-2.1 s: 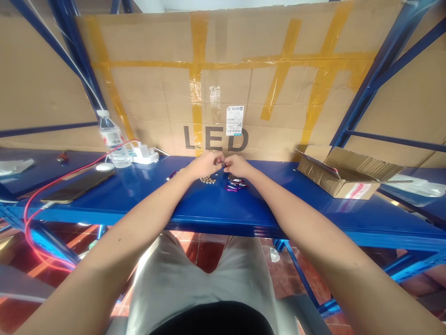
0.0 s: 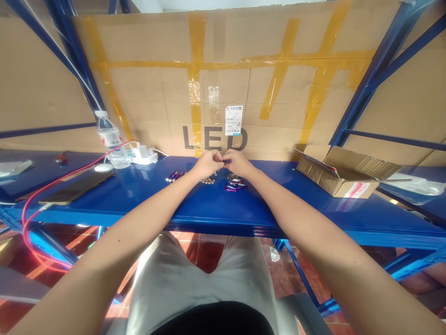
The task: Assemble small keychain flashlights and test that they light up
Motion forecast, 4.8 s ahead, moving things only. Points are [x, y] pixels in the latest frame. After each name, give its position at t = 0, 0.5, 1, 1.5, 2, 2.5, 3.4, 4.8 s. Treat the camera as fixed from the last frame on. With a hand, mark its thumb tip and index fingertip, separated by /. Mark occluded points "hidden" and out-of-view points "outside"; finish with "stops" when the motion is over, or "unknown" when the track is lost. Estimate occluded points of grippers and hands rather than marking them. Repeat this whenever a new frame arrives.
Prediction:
left hand: [222, 165]/[221, 162] [214, 161]/[217, 160] [208, 175]/[211, 175] [205, 173]/[206, 173] [204, 175]/[206, 174] [203, 173]/[208, 173] [220, 166]/[225, 165] [216, 180]/[215, 179]
right hand: [225, 165]/[219, 166] [226, 167]/[219, 166] [221, 172]/[225, 172] [222, 172]/[225, 172] [222, 172]/[223, 172] [222, 173]/[224, 172] [225, 173]/[228, 173] [223, 176]/[219, 173]

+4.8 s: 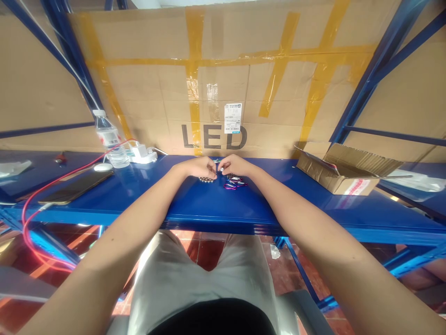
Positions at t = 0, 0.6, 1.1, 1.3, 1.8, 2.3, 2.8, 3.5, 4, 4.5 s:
small dark keychain flashlight: [220, 167] [220, 167] [221, 167] [221, 167] [221, 167] [220, 164] [221, 165] [221, 164] [213, 156] [211, 154]
left hand: [215, 179]/[214, 177] [212, 179]/[215, 178] [212, 178]/[217, 176] [212, 175]/[217, 174] [212, 176]/[215, 175] [218, 167]/[220, 164] [221, 165]/[223, 165] [221, 167]/[223, 164] [213, 151]/[212, 150] [212, 151]/[213, 147]
right hand: [222, 175]/[218, 172] [224, 174]/[219, 172] [224, 173]/[219, 171] [225, 173]/[219, 172] [224, 173]/[219, 171] [223, 173]/[223, 171] [222, 172]/[220, 170] [222, 172]/[220, 169] [229, 168]/[228, 164] [235, 177]/[236, 173]

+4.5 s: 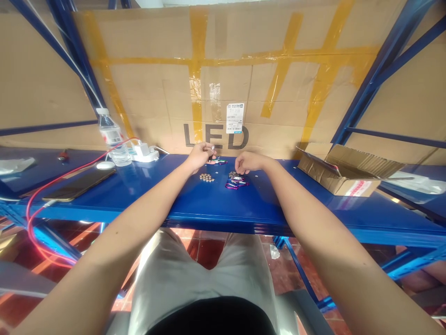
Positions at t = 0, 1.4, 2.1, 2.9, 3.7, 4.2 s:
small dark keychain flashlight: [213, 154] [223, 157] [221, 159] [225, 156] [225, 158] [224, 154]
left hand: [214, 151]/[215, 147] [225, 157]/[223, 160] [220, 160]/[226, 165] [223, 156]/[228, 159] [222, 159]/[225, 160] [223, 155]/[227, 157]
right hand: [237, 177]/[238, 173] [228, 156]/[226, 158] [226, 159]/[227, 161] [229, 160]/[230, 157] [229, 162]/[233, 157] [228, 155]/[233, 153]

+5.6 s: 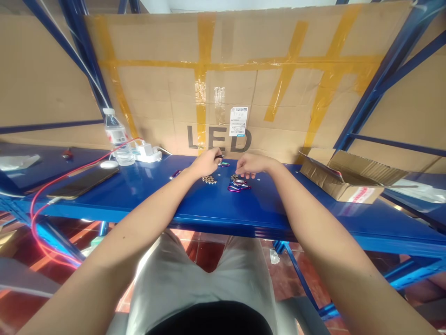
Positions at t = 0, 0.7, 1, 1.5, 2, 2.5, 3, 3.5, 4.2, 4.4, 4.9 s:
metal keychain clip with end cap: hidden hidden hidden hidden [243, 180] [242, 177] [230, 157] [227, 158] [231, 157] [231, 158] [231, 163]
right hand: [236, 175]/[240, 175] [246, 182]/[246, 180] [251, 186]/[248, 182] [245, 185]/[245, 182] [245, 186]/[244, 183] [247, 180]/[245, 176] [235, 156]/[231, 155] [224, 156]/[227, 156] [235, 155]/[232, 157] [235, 158]/[233, 159] [238, 165]/[233, 163]

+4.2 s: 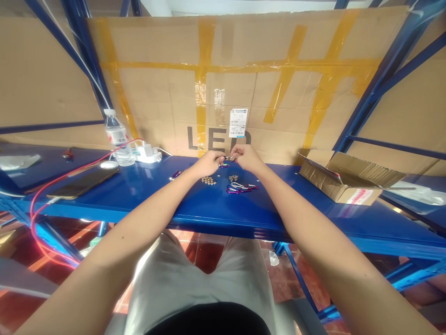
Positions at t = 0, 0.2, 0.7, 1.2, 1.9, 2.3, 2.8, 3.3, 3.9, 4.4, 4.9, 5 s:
small dark keychain flashlight: [225, 158] [226, 158] [226, 160] [226, 160] [220, 154] [221, 157] [213, 160] [211, 164] [213, 162] stops
left hand: [224, 158]/[227, 163] [224, 159]/[229, 164] [224, 160]/[228, 164] [223, 161]/[226, 163] [225, 158]/[227, 156] [220, 144]/[228, 144] [204, 132]/[227, 147] [204, 135]/[228, 150] [199, 136]/[225, 145] stops
right hand: [234, 156]/[232, 158] [235, 159]/[232, 160] [238, 166]/[232, 163] [233, 159]/[231, 157] [225, 159]/[227, 162] [219, 161]/[224, 162] [215, 159]/[209, 163] [213, 165]/[207, 168] [217, 162]/[210, 168] [218, 164]/[208, 164] [219, 163]/[213, 169] [219, 163]/[216, 170]

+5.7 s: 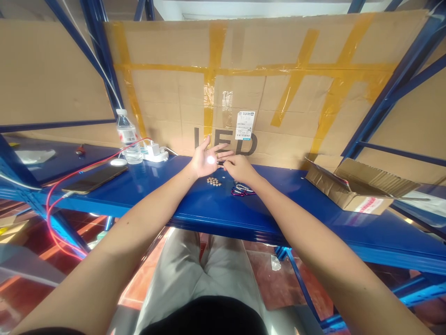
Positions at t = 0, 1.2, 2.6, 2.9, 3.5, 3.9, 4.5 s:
small dark keychain flashlight: [221, 163] [223, 162] [223, 161] [229, 162] [228, 164] [226, 170] [222, 170]
left hand: [208, 135]/[229, 144] [208, 135]/[231, 144] [222, 140]/[232, 150] [230, 161]/[229, 163] [221, 165]/[221, 166] [218, 172]/[218, 171] [216, 171]/[215, 171]
right hand: [226, 163]/[218, 169] [228, 163]/[227, 171] [229, 162]/[226, 168] [232, 163]/[232, 167] [237, 167]/[233, 168] [237, 173]/[232, 172] unknown

